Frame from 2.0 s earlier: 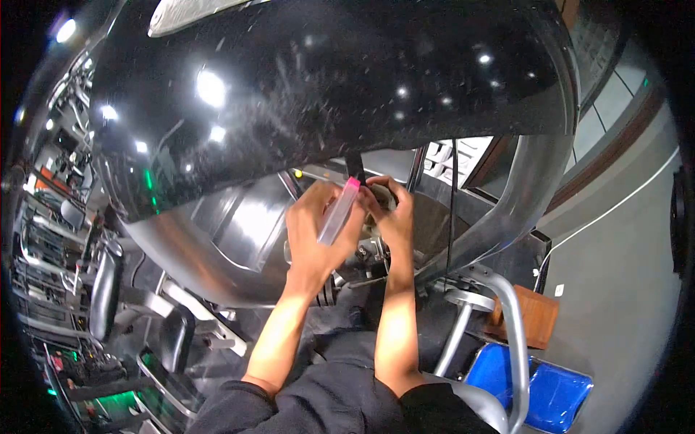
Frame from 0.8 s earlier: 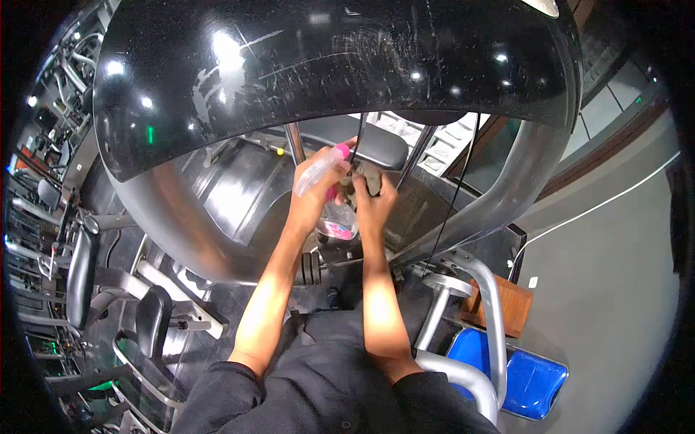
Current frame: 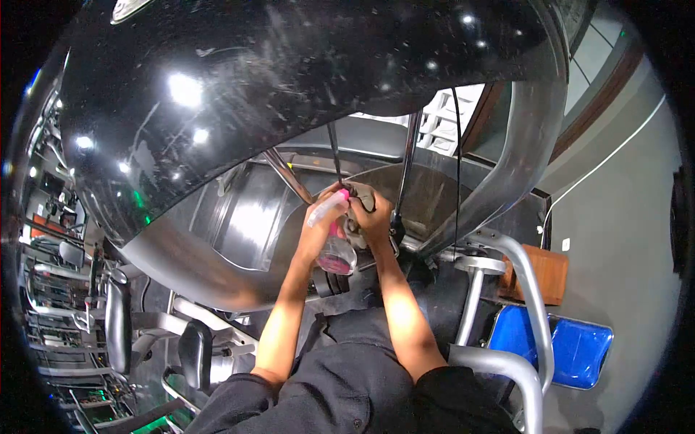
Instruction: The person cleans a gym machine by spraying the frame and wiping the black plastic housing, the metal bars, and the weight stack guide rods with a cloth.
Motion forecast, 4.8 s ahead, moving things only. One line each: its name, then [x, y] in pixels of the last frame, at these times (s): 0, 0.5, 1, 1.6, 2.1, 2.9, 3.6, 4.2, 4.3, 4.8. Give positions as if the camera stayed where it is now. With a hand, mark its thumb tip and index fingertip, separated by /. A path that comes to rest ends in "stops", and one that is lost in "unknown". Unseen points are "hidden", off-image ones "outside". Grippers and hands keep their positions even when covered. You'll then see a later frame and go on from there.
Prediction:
clear spray bottle with pink nozzle: [333, 232] [335, 233] [337, 227] [340, 232] [335, 236] [337, 236] [341, 231] [247, 251] [246, 253] [247, 259]
olive green cloth: [357, 212] [356, 201] [358, 207] [362, 220] [364, 234] [366, 196] [378, 196] [303, 184] [311, 178] [346, 187]
left hand: [343, 201]/[345, 187] [336, 209]/[336, 194] [338, 196]/[347, 193] [339, 201]/[347, 197] [336, 203]/[344, 200] [338, 207]/[346, 206] [349, 201]/[351, 183] [264, 233]/[267, 239] [262, 240]/[267, 244] [259, 240]/[265, 242]
right hand: [352, 194]/[352, 181] [349, 193]/[349, 184] [356, 196]/[350, 190] [355, 211]/[353, 210] [360, 224]/[364, 224] [366, 191]/[362, 177] [393, 165]/[386, 144] [322, 151]/[320, 141] [344, 141]/[327, 133] [369, 195]/[354, 166]

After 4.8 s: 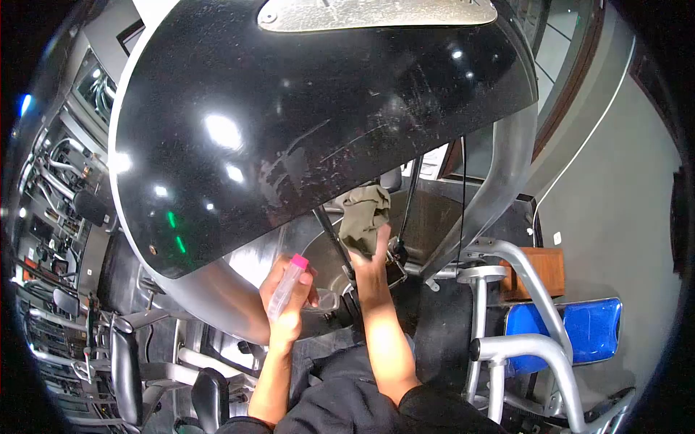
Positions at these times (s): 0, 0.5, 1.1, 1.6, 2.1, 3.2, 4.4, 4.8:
clear spray bottle with pink nozzle: [293, 290] [315, 292] [331, 293] [339, 288] [345, 286] [329, 265] [292, 270] [278, 261]
olive green cloth: [364, 217] [371, 234] [368, 247] [368, 251] [364, 263] [362, 252] [309, 189] [329, 203]
left hand: [306, 269]/[307, 273] [325, 274]/[323, 277] [342, 274]/[339, 279] [349, 270]/[349, 273] [354, 271]/[353, 273] [333, 245]/[335, 250] [294, 232]/[299, 237] [289, 229]/[289, 225]
right hand: [387, 221]/[368, 197] [393, 232]/[377, 221] [380, 236]/[376, 230] [382, 243]/[376, 239] [374, 250]/[369, 246] [346, 219]/[338, 232] [294, 193]/[296, 169] [312, 202]/[316, 181]

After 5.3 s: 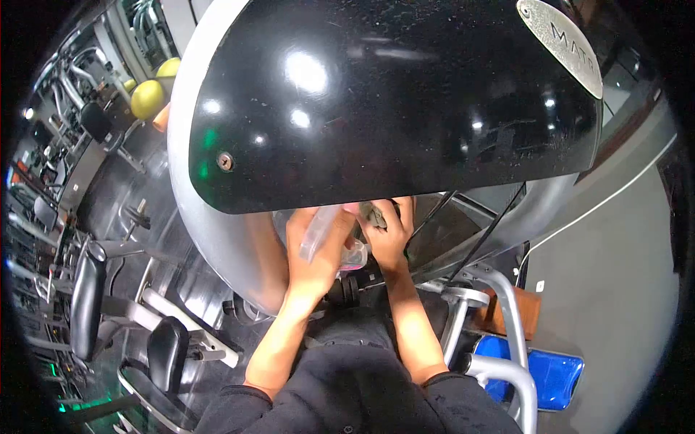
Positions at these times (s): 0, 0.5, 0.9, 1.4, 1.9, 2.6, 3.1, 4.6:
clear spray bottle with pink nozzle: [329, 233] [331, 245] [335, 252] [342, 253] [343, 273] [337, 271] [340, 274] [342, 279]
olive green cloth: [374, 215] [369, 190] [388, 219] [374, 219] [381, 186] [364, 188] [390, 207] [368, 214]
left hand: [354, 201]/[356, 206] [355, 224]/[351, 230] [350, 229]/[354, 233] [351, 220]/[354, 223] [355, 248]/[355, 249] [346, 241]/[347, 242] [343, 247]/[347, 249] [351, 260]/[351, 261]
right hand: [359, 203]/[365, 191] [361, 180]/[364, 161] [387, 200]/[398, 189] [376, 197]/[376, 194] [373, 176]/[395, 161] [349, 195]/[357, 185] [383, 193]/[395, 178] [372, 206]/[376, 191]

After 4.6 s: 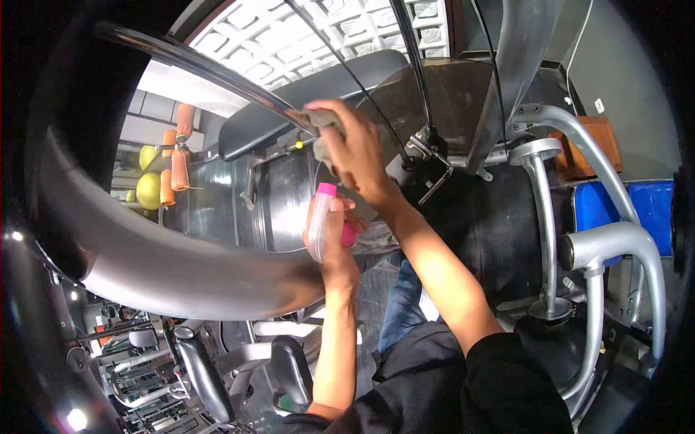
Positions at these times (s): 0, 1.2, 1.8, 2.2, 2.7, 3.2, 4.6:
clear spray bottle with pink nozzle: [341, 228] [351, 235] [351, 231] [350, 230] [358, 224] [356, 225] [382, 241]
olive green cloth: [326, 136] [380, 182] [364, 162] [369, 168] [380, 171] [353, 145] [457, 175]
left hand: [332, 201]/[344, 199] [349, 207]/[356, 211] [349, 202]/[356, 210] [346, 203]/[354, 209] [362, 198]/[368, 207] [359, 200]/[365, 206] [387, 216]/[390, 227]
right hand: [322, 124]/[316, 105] [381, 188]/[376, 177] [363, 150]/[360, 151] [365, 152]/[364, 156] [378, 161]/[376, 162] [357, 167]/[351, 148] [455, 165]/[458, 148]

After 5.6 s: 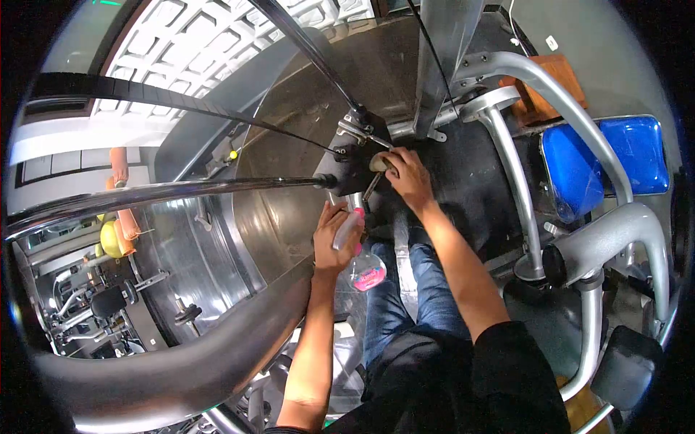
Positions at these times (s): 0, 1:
olive green cloth: [382, 164] [402, 179]
right hand: [387, 171]/[379, 153] [401, 168]/[407, 160]

